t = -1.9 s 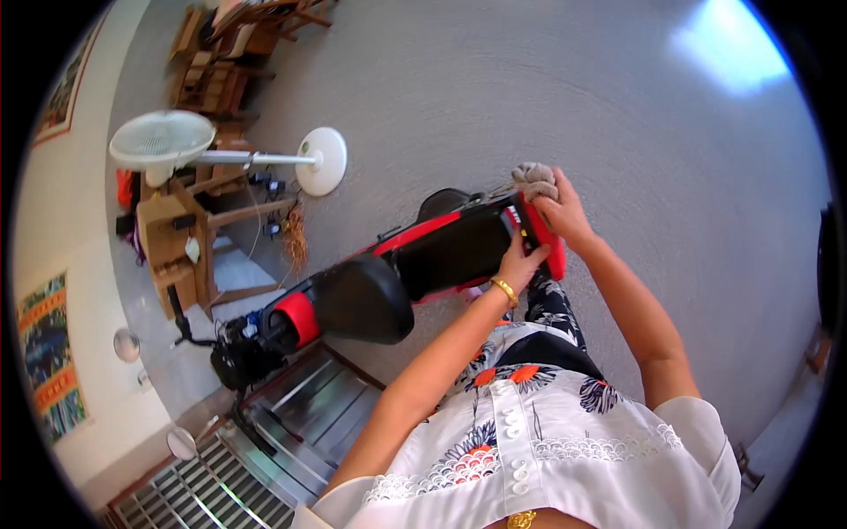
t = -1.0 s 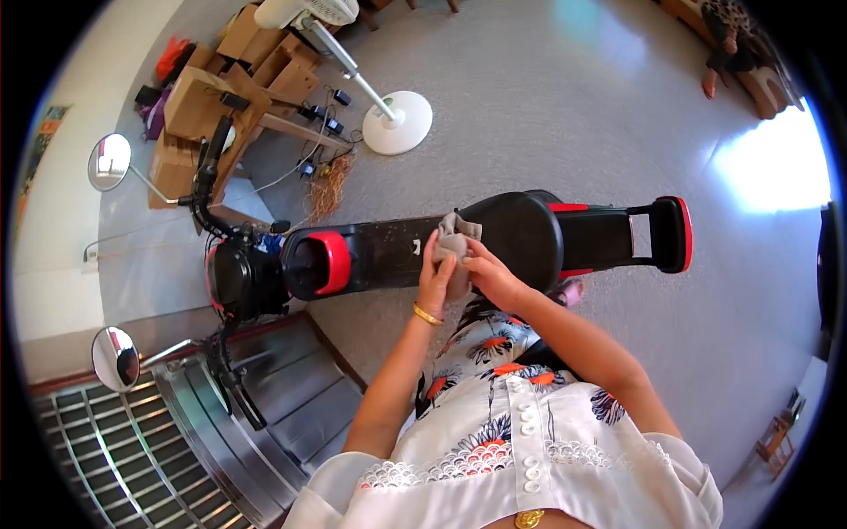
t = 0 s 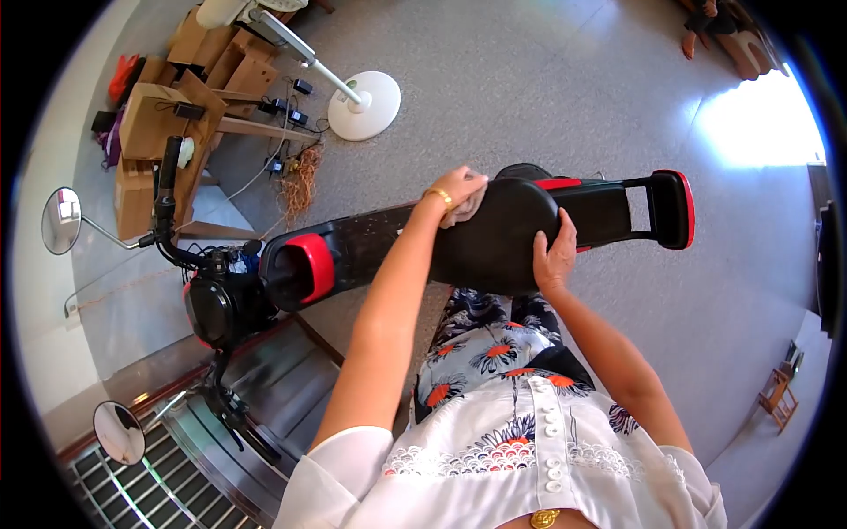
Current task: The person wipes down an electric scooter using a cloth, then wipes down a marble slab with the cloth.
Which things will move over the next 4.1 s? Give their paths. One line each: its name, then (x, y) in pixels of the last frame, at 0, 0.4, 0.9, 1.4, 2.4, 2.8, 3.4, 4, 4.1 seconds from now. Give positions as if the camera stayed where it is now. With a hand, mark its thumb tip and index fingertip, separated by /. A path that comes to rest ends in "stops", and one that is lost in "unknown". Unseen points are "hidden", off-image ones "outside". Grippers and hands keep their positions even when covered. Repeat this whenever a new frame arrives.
grey-brown cloth: (464, 205) (427, 230) (484, 238) (534, 209) (466, 232) (535, 186) (541, 198) (542, 204) (520, 186)
left hand: (486, 180)/(473, 179) (441, 214)/(431, 202) (489, 284)/(507, 261) (540, 259)/(561, 231) (463, 252)/(466, 212) (552, 178)/(538, 168) (550, 199)/(542, 186) (552, 207)/(548, 196) (532, 183)/(536, 178)
right hand: (541, 234)/(564, 210) (546, 235)/(566, 212) (560, 235)/(569, 214) (567, 238)/(573, 224) (529, 256)/(545, 231) (522, 259)/(535, 236) (509, 277)/(506, 256) (508, 271)/(508, 253) (511, 257)/(511, 247)

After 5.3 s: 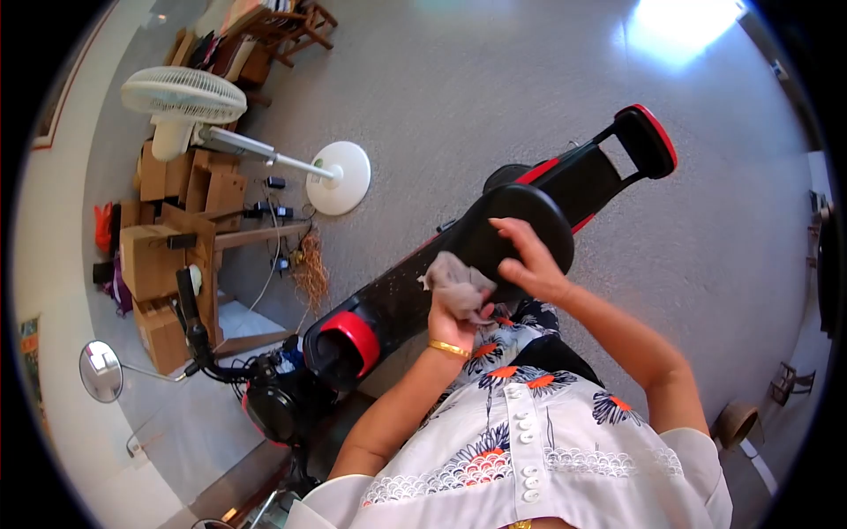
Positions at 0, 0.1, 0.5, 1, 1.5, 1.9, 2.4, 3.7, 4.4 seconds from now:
grey-brown cloth: (458, 286) (494, 250) (570, 215) (589, 178) (584, 146) (507, 190) (575, 143) (538, 251) (541, 248)
left hand: (440, 282)/(462, 272) (478, 250)/(497, 237) (560, 236)/(555, 197) (531, 219)/(517, 183) unknown
right hand: (503, 265)/(497, 223) (505, 262)/(499, 217) (569, 209)/(567, 186) (573, 192)/(572, 173) (576, 157)/(581, 144) (494, 209)/(490, 207) (571, 149)/(570, 137) (535, 254)/(550, 252) (545, 249)/(553, 248)

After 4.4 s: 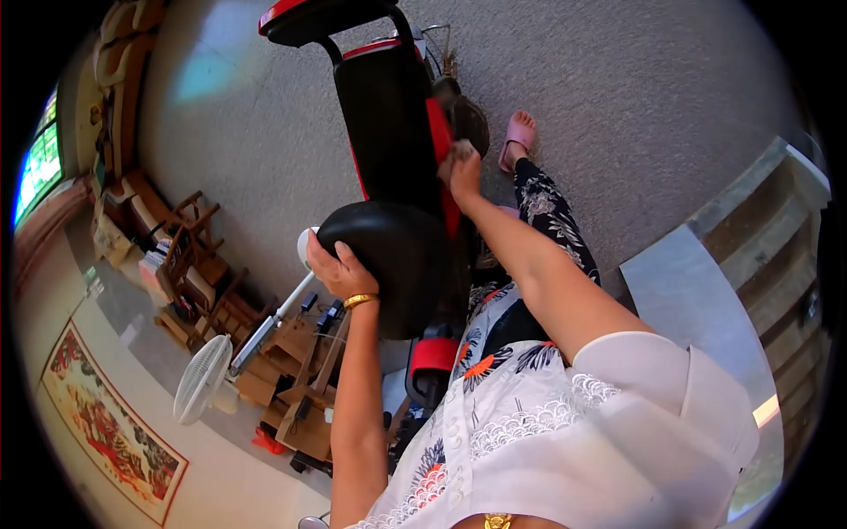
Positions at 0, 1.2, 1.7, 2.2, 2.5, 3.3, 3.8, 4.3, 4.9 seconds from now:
grey-brown cloth: (455, 161) (412, 241) (362, 311) (331, 266) (351, 304) (330, 250) (356, 242) (365, 297) (402, 278)
right hand: (458, 158)/(466, 145) (426, 265)/(398, 250) (382, 334)/(370, 329) (349, 292)/(340, 284) (373, 320)/(356, 307) (383, 209)/(394, 179) (388, 213)/(393, 185) (387, 213)/(391, 183) (380, 208)/(391, 179)

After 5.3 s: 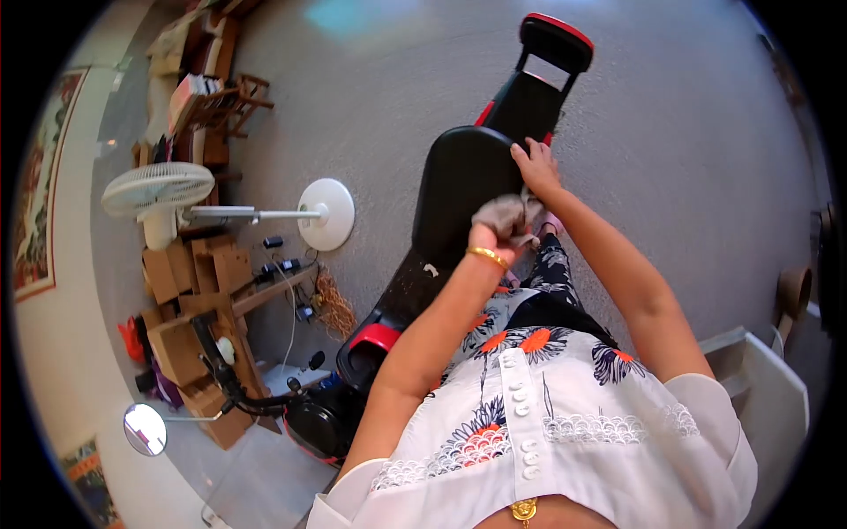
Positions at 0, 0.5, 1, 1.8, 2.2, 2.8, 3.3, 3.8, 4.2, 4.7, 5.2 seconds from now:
grey-brown cloth: (508, 217) (536, 132) (528, 207) (489, 139) (531, 87) (490, 103) (495, 164) (478, 160) (511, 168) (627, 106) (578, 21)
left hand: (497, 203)/(512, 200) (482, 165)/(461, 135) (473, 183)/(452, 151) (454, 154)/(432, 136) (456, 156)/(432, 140) (455, 156)/(432, 140) (449, 165)/(426, 147) (452, 166)/(428, 148) (452, 163)/(427, 147) (484, 155)/(462, 132) (569, 89)/(547, 78)
right hand: (513, 150)/(529, 139) (531, 132)/(535, 126) (521, 187)/(508, 197) (498, 144)/(495, 128) (534, 108)/(525, 94) (483, 114)/(474, 110) (513, 182)/(495, 178) (498, 178)/(479, 175) (530, 181)/(514, 179) (634, 95)/(628, 94) (589, 20)/(577, 13)

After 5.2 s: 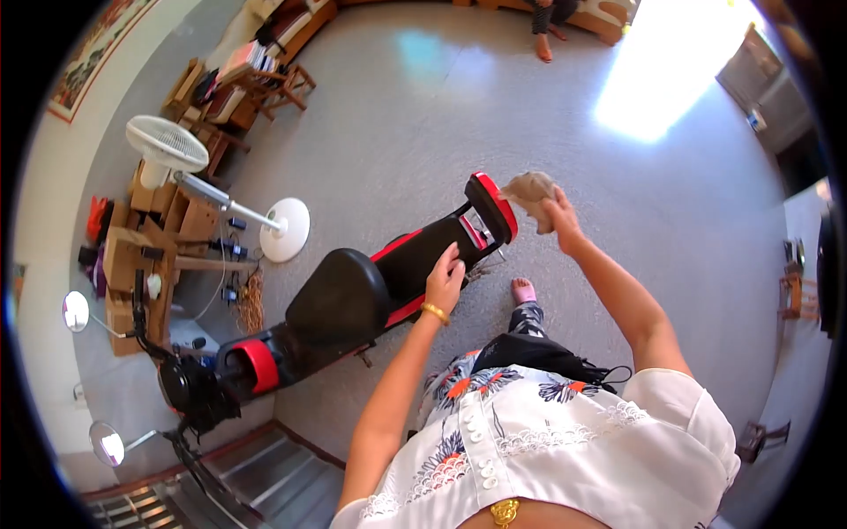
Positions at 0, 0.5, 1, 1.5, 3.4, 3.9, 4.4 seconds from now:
grey-brown cloth: (532, 197) (460, 181) (498, 227) (483, 202) (379, 260) (343, 279) (344, 278)
left hand: (462, 263)/(453, 243) (499, 228)/(475, 227) (492, 236)/(469, 227) (482, 244)/(462, 238) (505, 520)/(504, 514) (386, 440)/(346, 439) (247, 368)/(218, 371)
right hand: (542, 200)/(540, 187) (466, 179)/(464, 168) (502, 226)/(503, 227) (484, 189)/(476, 203) (380, 254)/(366, 234) (357, 296)/(329, 273) (362, 295)/(340, 272)

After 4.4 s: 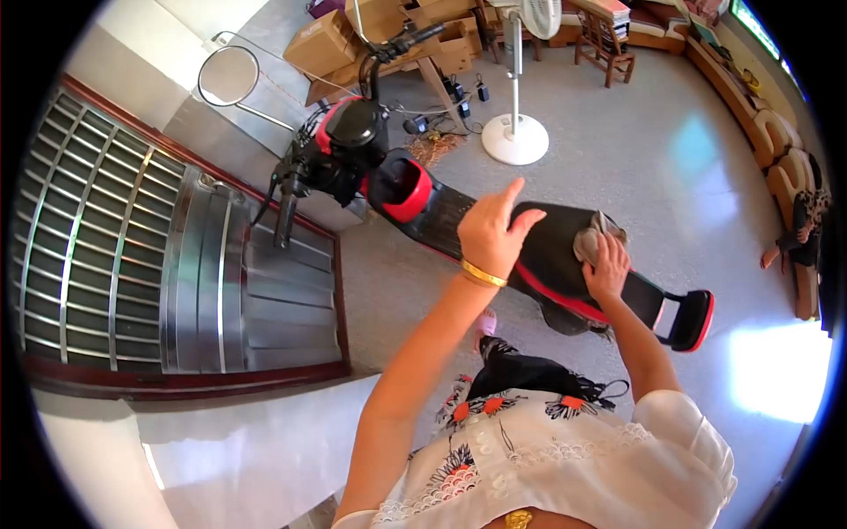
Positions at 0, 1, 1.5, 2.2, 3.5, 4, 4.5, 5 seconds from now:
grey-brown cloth: (597, 239) (344, 118) (343, 96) (362, 79) (396, 98) (337, 100) (316, 136) (406, 199)
left hand: (541, 212)/(520, 180) (283, 222)/(293, 216) (293, 220)/(300, 214) stops
right hand: (590, 263)/(602, 234) (349, 137)/(347, 111) (340, 97)/(356, 90) (370, 88)/(361, 77) (390, 100)/(398, 98) (345, 106)/(338, 103) (330, 157)/(319, 151) (406, 182)/(415, 174)

